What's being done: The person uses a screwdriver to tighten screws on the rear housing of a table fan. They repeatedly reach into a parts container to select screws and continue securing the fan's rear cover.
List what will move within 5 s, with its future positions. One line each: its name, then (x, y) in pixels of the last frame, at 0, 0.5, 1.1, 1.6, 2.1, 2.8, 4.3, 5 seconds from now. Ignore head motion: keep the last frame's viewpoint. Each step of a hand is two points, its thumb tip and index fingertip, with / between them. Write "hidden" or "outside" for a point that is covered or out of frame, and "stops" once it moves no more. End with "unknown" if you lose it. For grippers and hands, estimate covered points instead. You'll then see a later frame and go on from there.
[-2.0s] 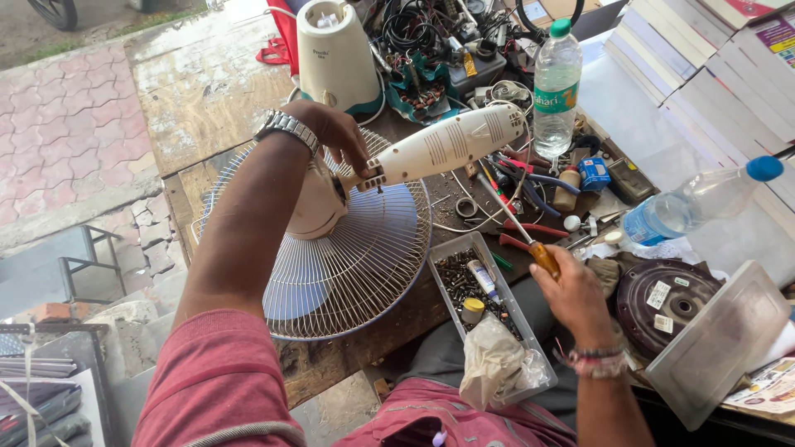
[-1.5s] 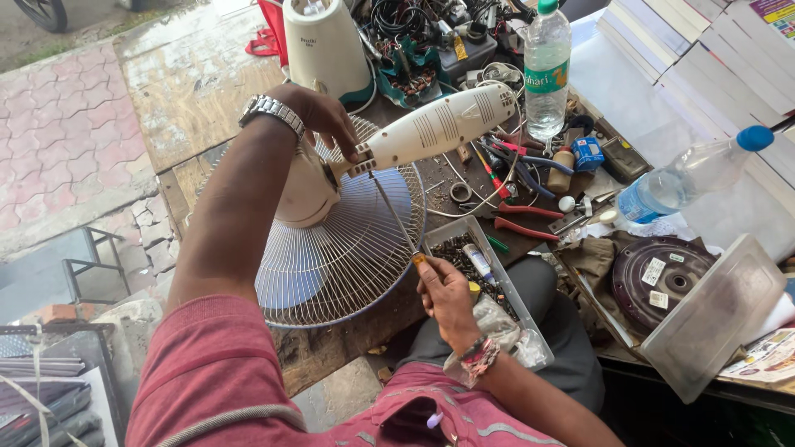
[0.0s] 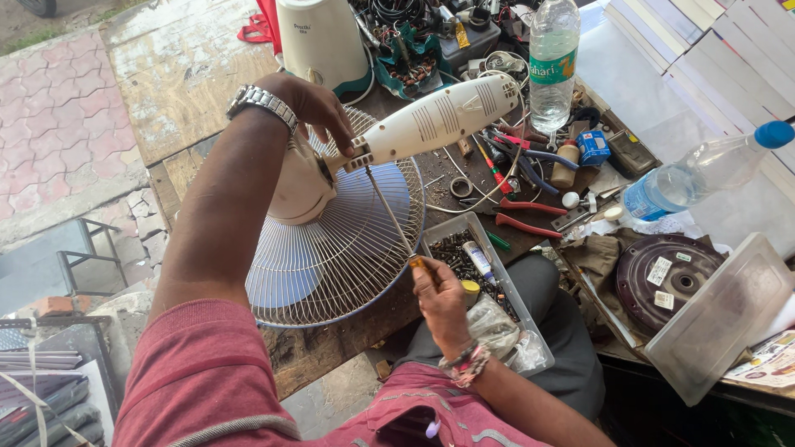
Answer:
long screwdriver with amber handle: (402, 235) (395, 238) (403, 239) (398, 242) (396, 245) (392, 252) (537, 208) (537, 208)
crumpled whitish plastic pouch: (493, 327) (493, 327) (493, 327) (493, 327) (493, 327) (493, 327) (526, 333) (459, 261)
left hand: (350, 155)/(352, 139) (353, 155)/(353, 146) (364, 161)/(360, 143) (359, 161)/(365, 141) (401, 170)/(373, 136) (396, 175)/(375, 147) (366, 269)/(361, 263) (365, 270)/(360, 262)
right hand: (416, 272)/(414, 262) (419, 265)/(402, 270) (408, 274)/(418, 265) (411, 275)/(408, 271) (404, 266)/(406, 272) (411, 273)/(400, 292) (540, 313)/(534, 302) (478, 289)/(469, 261)

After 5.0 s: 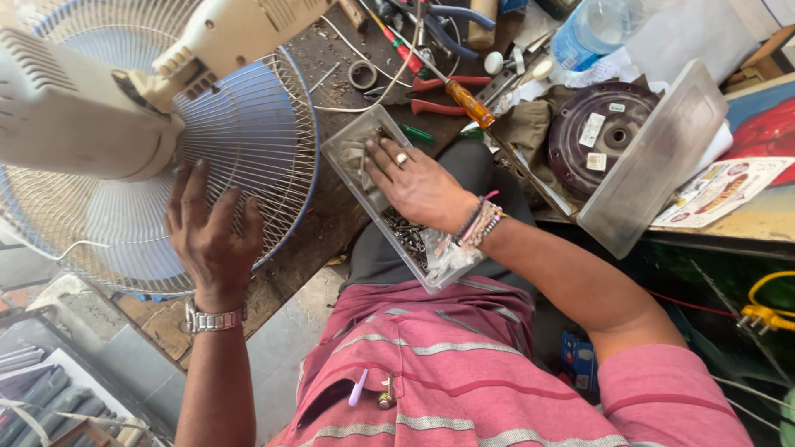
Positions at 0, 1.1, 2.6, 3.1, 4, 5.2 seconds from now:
clear plastic box of screws: (400, 205) (400, 205) (400, 205) (418, 206) (445, 225) (456, 315)
translucent plastic box lid: (653, 158) (659, 156) (397, 211) (415, 204) (443, 222) (454, 309)
left hand: (247, 200)/(237, 193) (242, 200)/(233, 194) (402, 208)/(405, 181) (409, 118)/(409, 101) (385, 262)/(390, 232) (369, 262)/(359, 230)
right hand: (389, 188)/(372, 159) (601, 159)/(671, 139) (400, 272)/(403, 206) (470, 251)/(458, 239) (495, 227)/(465, 233) (468, 314)/(447, 318)

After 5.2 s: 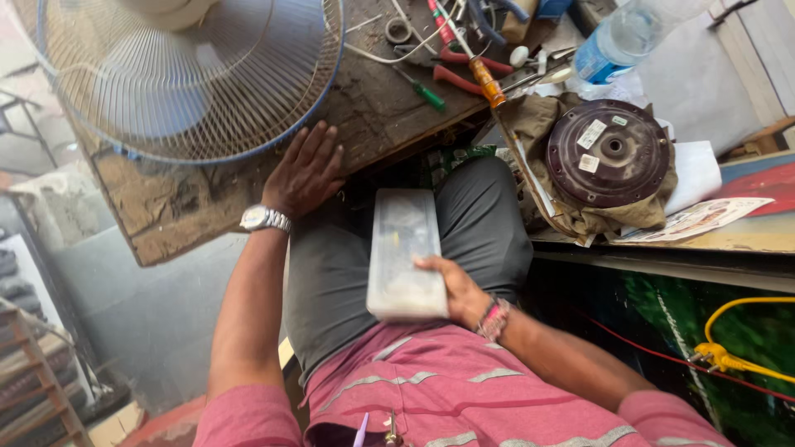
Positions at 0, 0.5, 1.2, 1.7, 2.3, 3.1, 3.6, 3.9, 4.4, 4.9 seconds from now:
white table fan with blue blades: (193, 31) (193, 31) (193, 31) (193, 31) (193, 31) (193, 31) outside (228, 52) (232, 57) (214, 40)
clear plastic box of screws: (406, 257) (404, 186) (382, 147) (364, 131) hidden hidden hidden hidden hidden hidden
translucent plastic box lid: (406, 252) (403, 184) (383, 149) (366, 135) hidden hidden hidden hidden hidden hidden
left hand: (340, 184)/(339, 144) (348, 169)/(347, 132) (339, 147)/(336, 112) (338, 148)/(325, 112) (333, 163)/(324, 127) (327, 150)/(328, 122) (331, 138)/(334, 114) (368, 131)/(363, 102) outside outside
right hand: (418, 261)/(398, 265) (396, 170)/(389, 177) (380, 123)/(367, 129) (377, 84)/(359, 94) (379, 183)/(372, 164) outside outside outside outside outside

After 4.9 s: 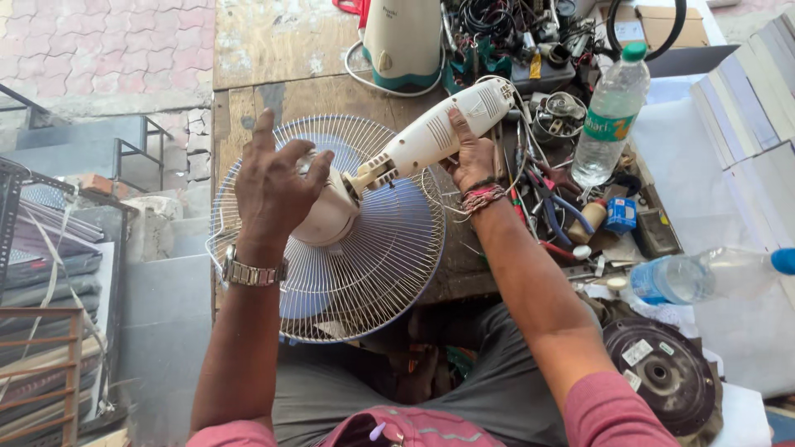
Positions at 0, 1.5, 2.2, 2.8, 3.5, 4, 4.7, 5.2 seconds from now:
white table fan with blue blades: (335, 217) (333, 216) (330, 212) (336, 200) stops
long screwdriver with amber handle: (534, 241) (534, 241) (534, 241) (530, 233) (527, 234) (469, 271) (426, 295) (438, 263)
left hand: (331, 159)/(311, 150) (330, 155)/(306, 134) (332, 153)/(304, 132) (360, 274)/(351, 274) (425, 345)/(419, 332) (437, 334)/(443, 326) (425, 310)/(416, 310) (395, 298)/(382, 294)
right hand: (452, 111)/(453, 116) outside (581, 394)/(615, 385) (517, 254)/(522, 246) (525, 248)/(536, 226) (445, 305)/(438, 286) (534, 200)/(529, 190) (432, 271)/(428, 256)

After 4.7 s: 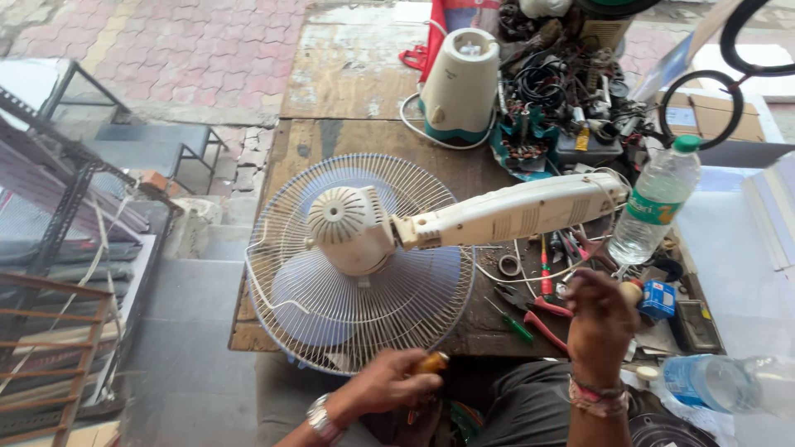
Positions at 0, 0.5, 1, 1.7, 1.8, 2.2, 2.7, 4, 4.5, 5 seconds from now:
long screwdriver with amber handle: (441, 360) (461, 330) (453, 338) (464, 334) (462, 333) (465, 322) (451, 315) (516, 308) (510, 261) (512, 263)
left hand: (439, 379)/(429, 376) (411, 363)/(398, 355) (409, 370)/(398, 356) (410, 355)/(399, 347) (409, 354)/(396, 347) (424, 340)/(407, 336) (414, 328)/(396, 336) (469, 350)/(467, 336) (456, 238)/(463, 185) (442, 227)/(442, 204)
right hand: (568, 288)/(564, 277) (453, 341)/(451, 325) (448, 346)/(444, 331) (444, 343)/(440, 327) (443, 343)/(440, 328) (460, 327)/(459, 315) (497, 316)/(486, 301) (475, 332)/(471, 310) (484, 300)/(497, 272) (494, 297)/(509, 264)

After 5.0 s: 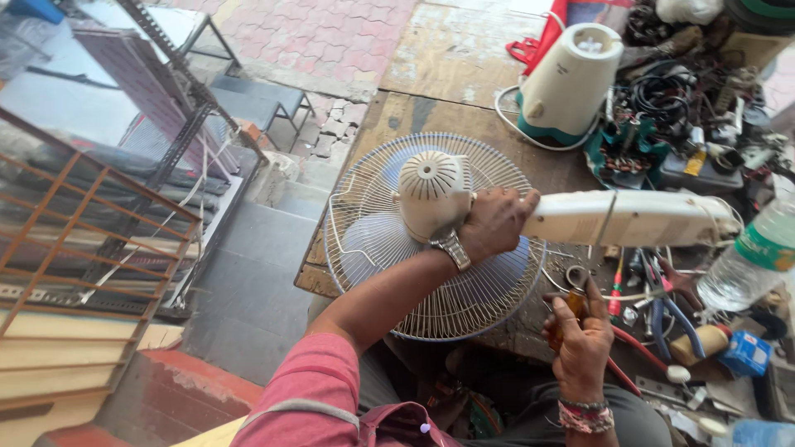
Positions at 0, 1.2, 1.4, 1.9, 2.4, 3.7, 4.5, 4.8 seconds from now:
long screwdriver with amber handle: (588, 271) (542, 275) (537, 272) (529, 267) (523, 266) (519, 266) stops
left hand: (519, 221)/(525, 198) (528, 192)/(527, 170) (526, 193)/(526, 171) (522, 194)/(523, 168) (521, 197)/(524, 169) (520, 198)/(519, 179) stops
right hand: (559, 301)/(582, 272) (537, 310)/(556, 293) (534, 307)/(551, 290) (523, 298)/(543, 283) (518, 297)/(535, 284) (513, 294)/(524, 291) stops

